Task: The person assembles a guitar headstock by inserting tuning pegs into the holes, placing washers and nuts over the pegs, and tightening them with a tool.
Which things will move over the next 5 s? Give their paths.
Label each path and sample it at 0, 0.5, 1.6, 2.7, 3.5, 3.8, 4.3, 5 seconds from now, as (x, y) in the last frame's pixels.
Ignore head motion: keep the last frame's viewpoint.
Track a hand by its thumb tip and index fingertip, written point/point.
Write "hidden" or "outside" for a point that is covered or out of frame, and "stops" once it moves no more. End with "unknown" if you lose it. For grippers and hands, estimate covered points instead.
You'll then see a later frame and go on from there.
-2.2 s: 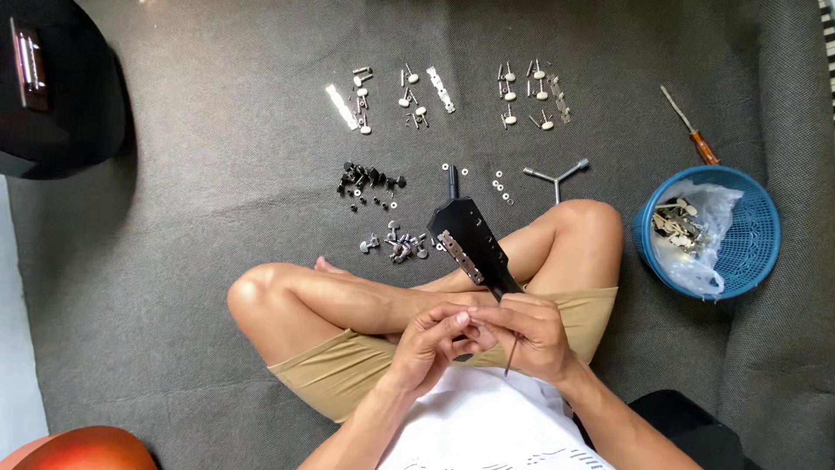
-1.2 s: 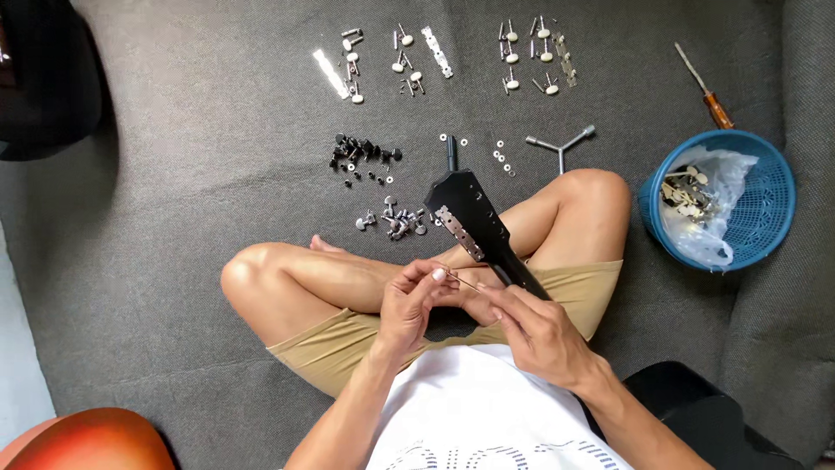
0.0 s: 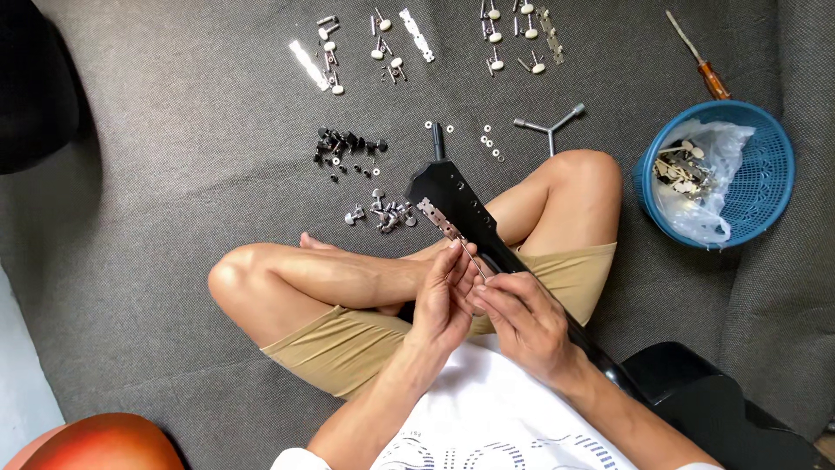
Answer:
small red-handled screwdriver: (487, 277) (477, 271) (465, 266) (465, 266) (469, 267) (470, 268) (463, 272) (470, 269)
left hand: (460, 244)/(465, 244) (458, 242)/(463, 243) (446, 244)/(441, 233) (450, 240)/(446, 231) (445, 250)/(438, 237) (443, 245)/(453, 237) (444, 245)/(439, 245) (446, 245)/(437, 245)
right hand: (480, 297)/(474, 290) (474, 292)/(466, 285) (456, 292)/(452, 283) (483, 286)/(458, 278) (485, 285)/(483, 286) (504, 295)/(481, 294) (476, 282)/(474, 275) (475, 283)/(484, 275)

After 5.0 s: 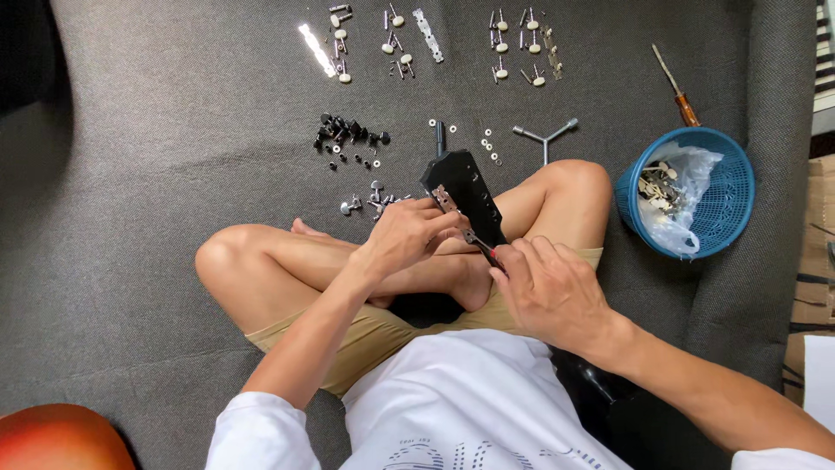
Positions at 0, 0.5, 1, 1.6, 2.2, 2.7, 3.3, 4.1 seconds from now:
right hand: (497, 265)/(505, 259) (503, 271)/(511, 263) (502, 269)/(507, 265) (504, 269)/(510, 271) (492, 270)/(519, 270) (497, 274)/(521, 276) (507, 268)/(521, 257) (507, 273)/(523, 263)

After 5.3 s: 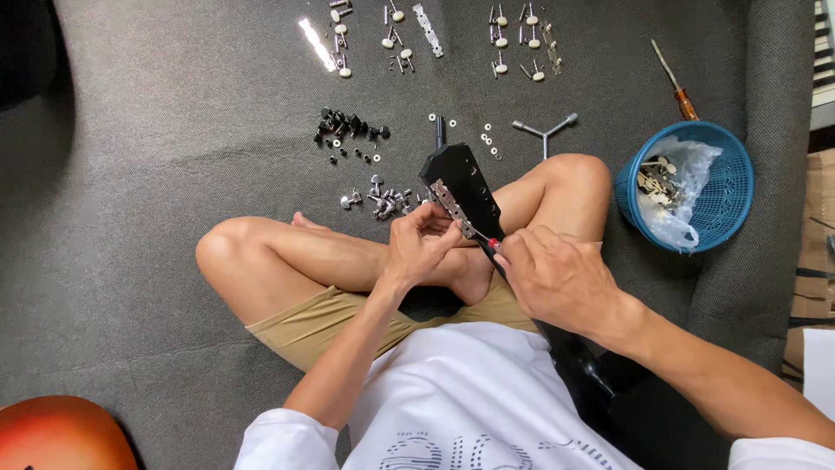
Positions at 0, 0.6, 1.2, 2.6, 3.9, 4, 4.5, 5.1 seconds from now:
black guitar: (470, 198) (470, 198) (469, 199) (478, 190) stops
small red-handled screwdriver: (492, 243) (481, 238) (487, 245) (590, 176) (541, 84) (538, 78) (515, 61) (524, 229)
tuning peg with white button: (501, 67) (501, 67) (501, 67) (501, 67) (501, 67) (501, 67) (506, 65) (480, 221)
left hand: (460, 224)/(453, 221) (460, 226)/(452, 221) (458, 224)/(453, 226) (463, 204)/(452, 207) (462, 210)/(448, 199) (460, 218)/(451, 204) (425, 237)/(427, 230) (479, 233)/(476, 213)
right hand: (502, 259)/(515, 260) (501, 253)/(495, 245) (488, 254)/(493, 250) (576, 192)/(577, 177) (564, 116)/(560, 119) (538, 86)/(535, 85) (504, 72)/(508, 75) (479, 232)/(482, 225)

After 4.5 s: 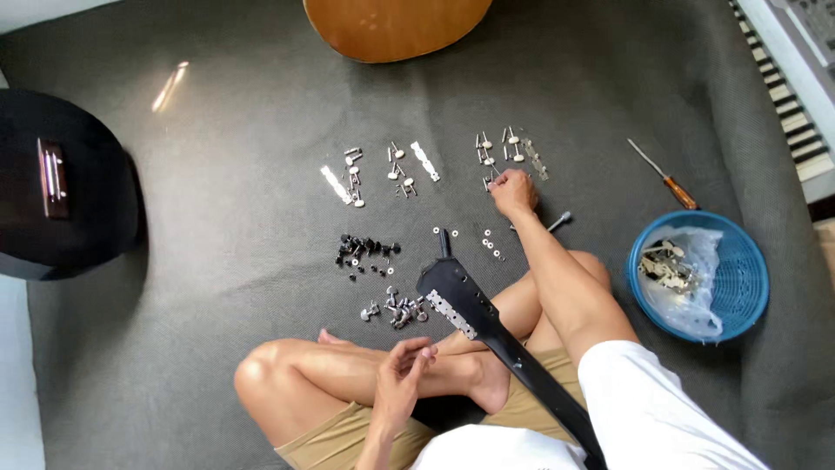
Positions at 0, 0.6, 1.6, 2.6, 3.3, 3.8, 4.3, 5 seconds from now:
small red-handled screwdriver: (500, 176) (512, 346) (546, 271) (543, 254) (496, 185) (515, 207) (514, 213) (498, 224)
tuning peg with white button: (492, 180) (468, 343) (425, 320) (437, 316) stops
metal tuner string post: (484, 184) (484, 184) (484, 184) (484, 184) (482, 188) (503, 214) (507, 222) (475, 262)
left hand: (428, 353)/(430, 344) (466, 358)/(462, 338) (433, 318)/(432, 315) (440, 311)/(427, 280) (442, 304)/(417, 278) (447, 310)/(417, 284) stops
right hand: (492, 186)/(495, 188) (472, 350)/(473, 344) (524, 272)/(521, 273) (518, 255)/(513, 258) (485, 193)/(488, 192) (504, 218)/(499, 210) (505, 224)/(509, 220) (479, 258)/(480, 248)

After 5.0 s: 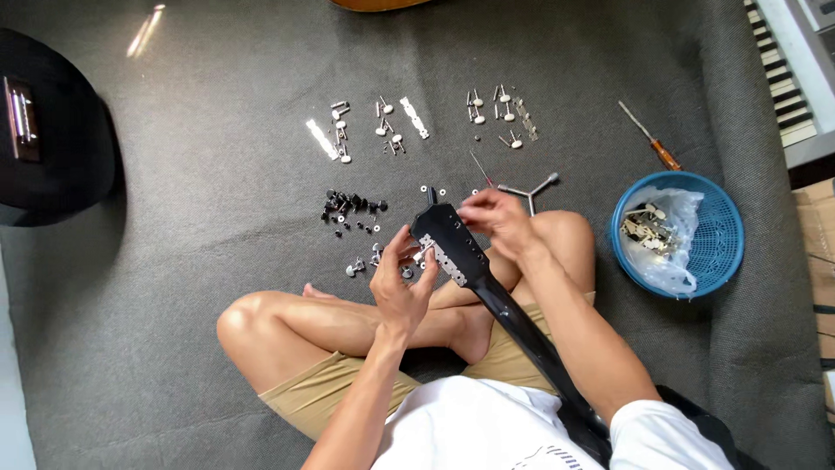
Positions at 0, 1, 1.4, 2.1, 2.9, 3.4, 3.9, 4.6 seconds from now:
black guitar: (463, 258) (467, 255) (464, 255) (465, 258) (462, 259) (452, 243) (442, 227) (439, 228)
small tuner gear: (476, 138) (476, 138) (476, 138) (476, 138) (493, 170) (459, 245) (432, 250) (432, 251)
right hand: (464, 209)/(466, 200) (436, 227)/(433, 228) (446, 224)/(445, 230) (484, 147)/(484, 143) (495, 173)/(498, 167) (467, 242)/(464, 236) (439, 250)/(435, 247) (438, 255)/(444, 246)

